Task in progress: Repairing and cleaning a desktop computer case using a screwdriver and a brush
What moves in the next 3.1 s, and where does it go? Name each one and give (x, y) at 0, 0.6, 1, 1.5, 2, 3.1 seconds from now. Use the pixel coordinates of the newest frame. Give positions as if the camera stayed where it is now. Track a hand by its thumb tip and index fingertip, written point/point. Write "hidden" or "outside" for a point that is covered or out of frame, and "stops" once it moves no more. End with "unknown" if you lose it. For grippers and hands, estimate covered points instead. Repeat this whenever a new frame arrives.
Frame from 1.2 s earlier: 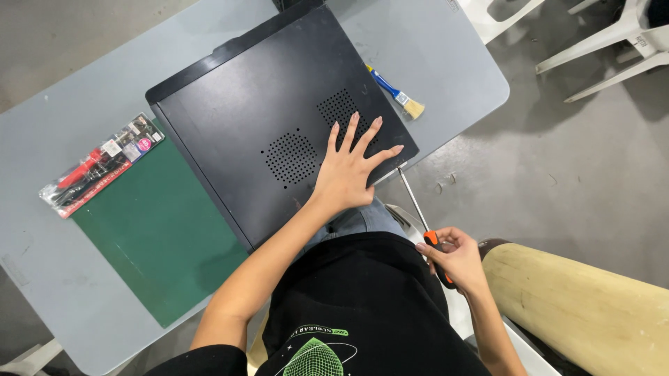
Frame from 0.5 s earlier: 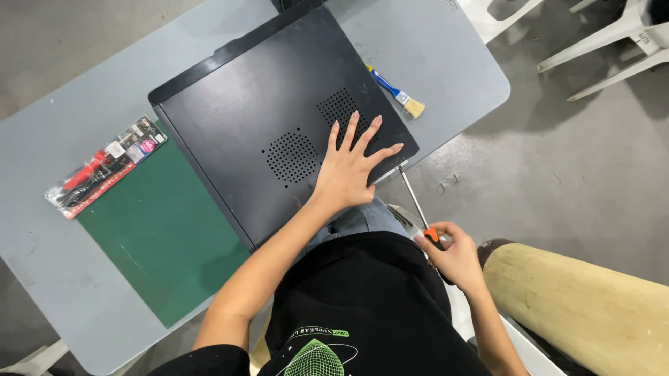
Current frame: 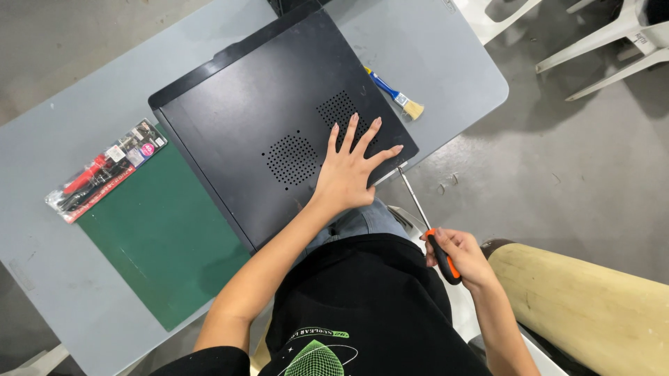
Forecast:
right hand: (435, 226)/(424, 242) (425, 237)/(429, 235) (436, 226)/(414, 243) (426, 236)/(432, 229) (439, 226)/(415, 228) (436, 223)/(413, 231)

